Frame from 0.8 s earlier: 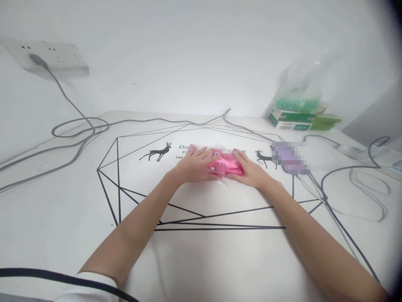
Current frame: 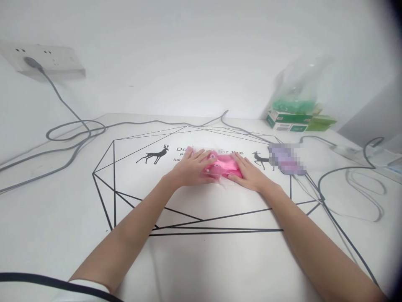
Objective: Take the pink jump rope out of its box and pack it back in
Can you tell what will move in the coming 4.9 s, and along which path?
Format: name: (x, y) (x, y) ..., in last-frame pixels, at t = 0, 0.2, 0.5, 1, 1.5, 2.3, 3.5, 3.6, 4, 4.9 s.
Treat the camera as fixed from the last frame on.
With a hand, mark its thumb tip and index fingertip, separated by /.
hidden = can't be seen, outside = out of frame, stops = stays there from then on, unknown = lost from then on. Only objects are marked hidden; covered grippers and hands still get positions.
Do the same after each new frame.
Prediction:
pink jump rope: (223, 165) (218, 166) (218, 166) (215, 166) (214, 166) (207, 165) (207, 165) (207, 165) (206, 166) (203, 165)
right hand: (229, 177)/(231, 154) (223, 177)/(226, 154) (226, 178)/(227, 155) (222, 175)/(225, 154) (224, 178)/(224, 156) (217, 173)/(219, 156) (224, 173)/(219, 160) (224, 173)/(219, 161) (221, 174)/(216, 169) (231, 170)/(224, 157)

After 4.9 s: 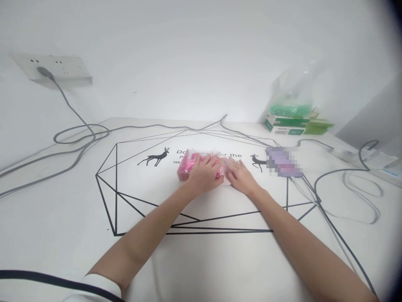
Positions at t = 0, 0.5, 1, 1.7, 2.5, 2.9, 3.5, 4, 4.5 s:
left hand: (221, 175)/(223, 161) (223, 174)/(228, 162) (220, 173)/(222, 168) (219, 175)/(222, 171) (220, 174)/(224, 168) (221, 173)/(230, 163) (224, 176)/(225, 173) (217, 181)/(221, 164) (201, 165)/(204, 158)
right hand: (228, 172)/(222, 159) (223, 174)/(220, 158) (224, 174)/(221, 156) (223, 158)/(214, 150) (225, 171)/(218, 161) (226, 171)/(220, 161) (228, 167)/(223, 160) (227, 165)/(223, 156) (211, 177)/(212, 157)

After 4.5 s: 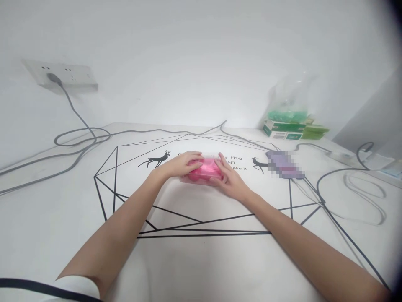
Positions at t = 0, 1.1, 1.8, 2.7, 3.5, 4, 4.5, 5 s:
clear plastic box with pink end: (203, 169) (210, 166) (211, 164) (213, 165) (213, 165) (213, 165) (211, 165) (209, 166)
pink jump rope: (205, 169) (210, 166) stops
left hand: (203, 165)/(205, 159) (209, 183)/(206, 158) (205, 178)/(203, 164) (189, 167)/(191, 159) (191, 173)/(194, 168) (190, 171)/(194, 165) (199, 174)/(204, 168) (188, 169)/(198, 164)
right hand: (213, 177)/(214, 158) (210, 181)/(211, 166) (225, 176)/(216, 165) (234, 167)/(232, 162) (231, 173)/(231, 166) (235, 167)/(233, 160) (227, 173)/(220, 164) (226, 179)/(220, 175)

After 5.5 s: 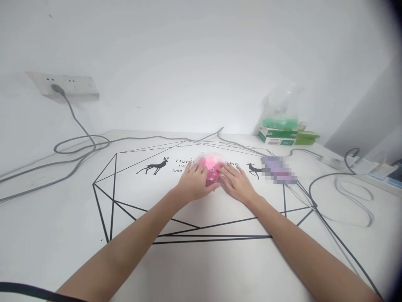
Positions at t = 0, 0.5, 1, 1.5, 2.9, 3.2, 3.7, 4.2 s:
left hand: (218, 185)/(208, 171) (210, 183)/(207, 180) (205, 184)/(207, 169) (209, 186)/(208, 168) (213, 182)/(215, 166) (211, 182)/(216, 175) (219, 184)/(218, 170) (219, 186)/(220, 174)
right hand: (222, 178)/(216, 170) (222, 177)/(217, 172) (223, 177)/(216, 171) (226, 176)/(218, 169) (224, 177)/(216, 172) (229, 174)/(220, 170) (225, 180)/(219, 172) (223, 188)/(217, 170)

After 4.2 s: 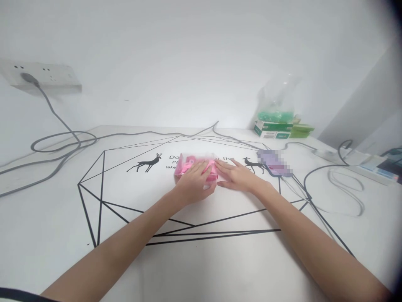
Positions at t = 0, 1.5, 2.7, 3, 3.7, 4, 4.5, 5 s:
left hand: (214, 181)/(216, 169) (215, 186)/(214, 166) (208, 181)/(206, 163) (207, 180)/(208, 163) (206, 180)/(207, 169) (206, 180)/(208, 167) stops
right hand: (219, 183)/(212, 165) (218, 163)/(211, 150) (213, 175)/(209, 158) (212, 172)/(209, 160) (208, 178)/(205, 158) (208, 177)/(206, 157) (206, 177)/(204, 157) (204, 177)/(201, 161)

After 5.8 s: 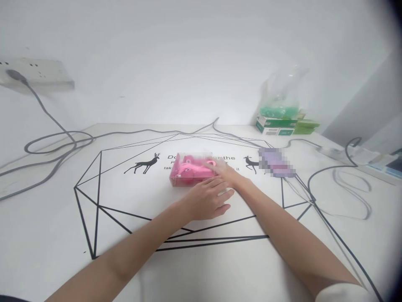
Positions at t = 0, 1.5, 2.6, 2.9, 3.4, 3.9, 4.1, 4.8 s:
pink jump rope: (197, 171) (195, 169) (196, 168) (198, 168) (214, 167) (215, 167) (218, 168) (225, 168)
left hand: (229, 205)/(233, 195) (234, 213)/(231, 192) stops
right hand: (209, 178)/(201, 164) (207, 180)/(199, 165) (208, 182)/(202, 166) (210, 181)/(205, 166) (222, 181)/(217, 164) (219, 180)/(216, 170) (224, 180)/(224, 171) (226, 181)/(222, 166)

